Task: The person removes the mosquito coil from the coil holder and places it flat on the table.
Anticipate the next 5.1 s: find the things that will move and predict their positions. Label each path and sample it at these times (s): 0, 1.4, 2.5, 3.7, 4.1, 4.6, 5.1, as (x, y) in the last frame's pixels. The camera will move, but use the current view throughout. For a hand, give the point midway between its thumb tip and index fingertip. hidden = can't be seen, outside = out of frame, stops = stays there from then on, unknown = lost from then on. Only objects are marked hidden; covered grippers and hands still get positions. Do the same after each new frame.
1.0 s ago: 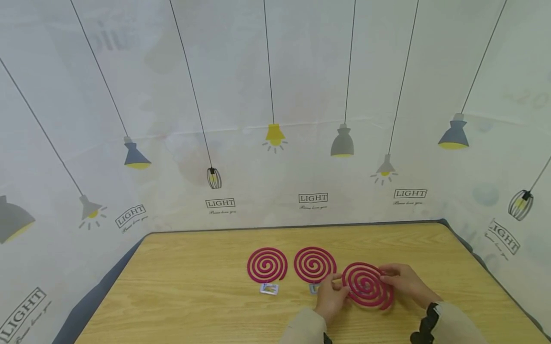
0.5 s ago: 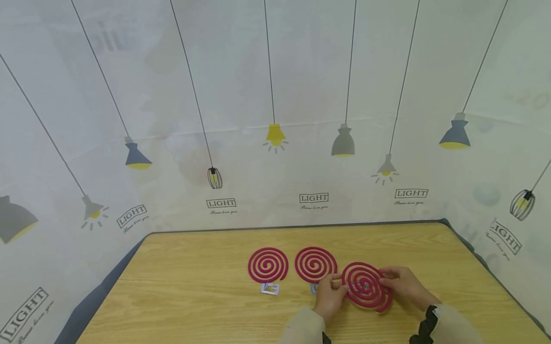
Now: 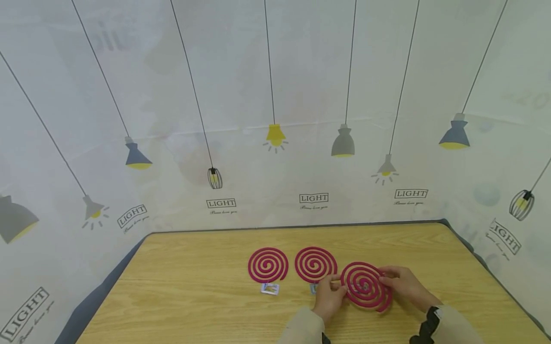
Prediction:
magenta spiral mosquito coil: (365, 286) (361, 277) (354, 261) (352, 250) (354, 253) (356, 256) (356, 260)
left hand: (342, 275) (336, 268) (331, 254) (334, 251) (336, 255) (339, 258) (341, 259)
right hand: (375, 269) (374, 260) (371, 251) (368, 243) (370, 245) (373, 250) (373, 251)

